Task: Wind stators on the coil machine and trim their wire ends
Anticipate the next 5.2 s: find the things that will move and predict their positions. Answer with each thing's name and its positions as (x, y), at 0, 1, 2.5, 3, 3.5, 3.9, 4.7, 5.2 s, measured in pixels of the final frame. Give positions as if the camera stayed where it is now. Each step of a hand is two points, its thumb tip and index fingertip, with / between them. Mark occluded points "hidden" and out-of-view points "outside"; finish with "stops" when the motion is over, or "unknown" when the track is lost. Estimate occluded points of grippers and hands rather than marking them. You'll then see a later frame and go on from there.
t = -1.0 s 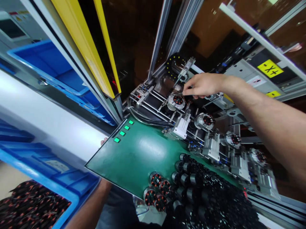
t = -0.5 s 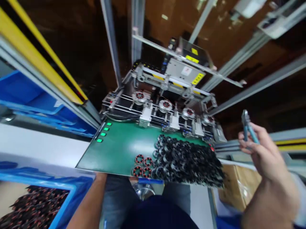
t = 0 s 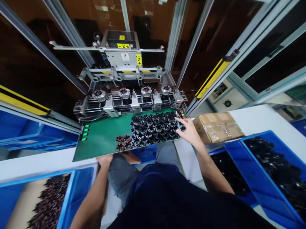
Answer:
blue-handled cutting pliers: (179, 122) (167, 120) stops
copper-wound stator: (99, 94) (98, 95) (87, 112) (104, 152) (109, 149) hidden hidden hidden
copper-wound stator: (124, 92) (122, 93) hidden (113, 149) hidden hidden hidden hidden
copper-wound stator: (146, 90) (146, 90) (146, 90) (146, 90) (146, 90) (146, 90) (125, 108) (108, 123)
copper-wound stator: (166, 88) (166, 88) (166, 88) (166, 88) (166, 88) (166, 89) (168, 82) (156, 130)
left hand: (120, 150)/(114, 147) (99, 97)/(95, 92) (91, 117)/(89, 118) (108, 155)/(106, 152) (109, 147)/(108, 138) (145, 95)/(142, 89) unknown
right hand: (177, 130)/(175, 118) (123, 94)/(122, 90) unknown

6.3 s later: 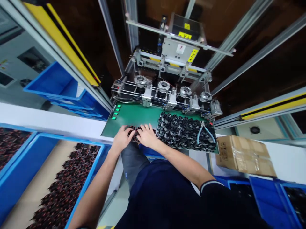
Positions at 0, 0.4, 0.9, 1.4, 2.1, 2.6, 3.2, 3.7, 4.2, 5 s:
unwound black and steel stator: hidden hidden (174, 124) (149, 90) (171, 99) (194, 115) (156, 90) (146, 89) (137, 118) (126, 123)
unwound black and steel stator: hidden hidden (189, 128) (175, 96) (197, 103) (210, 112) (183, 91) (175, 94) (167, 79) (163, 83)
left hand: (134, 131)/(133, 131) (168, 137)/(168, 130) (176, 130)/(172, 126) (153, 93)/(148, 87) (172, 99)/(165, 96) (201, 117)/(190, 109) (162, 95)/(158, 86) (151, 94)/(146, 87) (141, 119)/(134, 116) (125, 123)/(124, 124)
right hand: (137, 136)/(138, 132) (182, 137)/(180, 133) (188, 133)/(188, 131) (172, 99)/(174, 94) (206, 99)/(196, 99) (221, 115)/(200, 104) (179, 95)/(181, 86) (169, 97)/(173, 93) (160, 81)/(164, 72) (159, 91)/(162, 80)

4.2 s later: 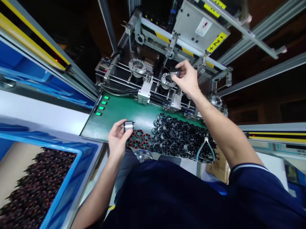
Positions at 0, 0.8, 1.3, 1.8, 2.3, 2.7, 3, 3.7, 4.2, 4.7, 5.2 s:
unwound black and steel stator: (128, 126) (111, 137) (110, 140) (138, 58) (139, 61) (138, 65) stops
unwound black and steel stator: (175, 73) (169, 78) stops
unwound black and steel stator: hidden hidden hidden hidden hidden hidden hidden (177, 130) (177, 102) (203, 116) (260, 182)
unwound black and steel stator: hidden hidden hidden hidden hidden hidden hidden (204, 140) (213, 114) (260, 147) outside
left hand: (133, 128)/(125, 120) (108, 139)/(108, 134) (103, 143)/(118, 136) (108, 124)/(108, 124) (109, 124)/(110, 125) (108, 125)/(109, 126) (100, 123)/(103, 121) (178, 135)/(177, 133) (183, 106)/(179, 97) (209, 119)/(201, 102) (291, 211)/(253, 160)
right hand: (165, 76)/(172, 62) (162, 87)/(168, 72) (108, 158)/(98, 133) (131, 64)/(137, 52) (137, 67)/(139, 58) (132, 84)/(138, 61) (150, 92)/(150, 70) (191, 135)/(193, 129) (202, 114)/(206, 107) (242, 143)/(236, 122) outside/(266, 166)

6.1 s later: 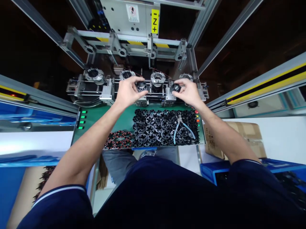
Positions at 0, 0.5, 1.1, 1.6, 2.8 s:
unwound black and steel stator: (141, 86) (138, 106) (117, 127) (116, 133) (135, 123)
unwound black and steel stator: (176, 88) (195, 70) (189, 75) (189, 75) (168, 94)
left hand: (149, 93)/(145, 83) (146, 110)/(139, 98) (124, 130)/(116, 121) (121, 136)/(113, 128) (129, 128)/(132, 119)
right hand: (171, 94)/(173, 84) (187, 73)/(192, 61) (183, 84)/(184, 74) (180, 84)/(184, 75) (137, 133)/(124, 113)

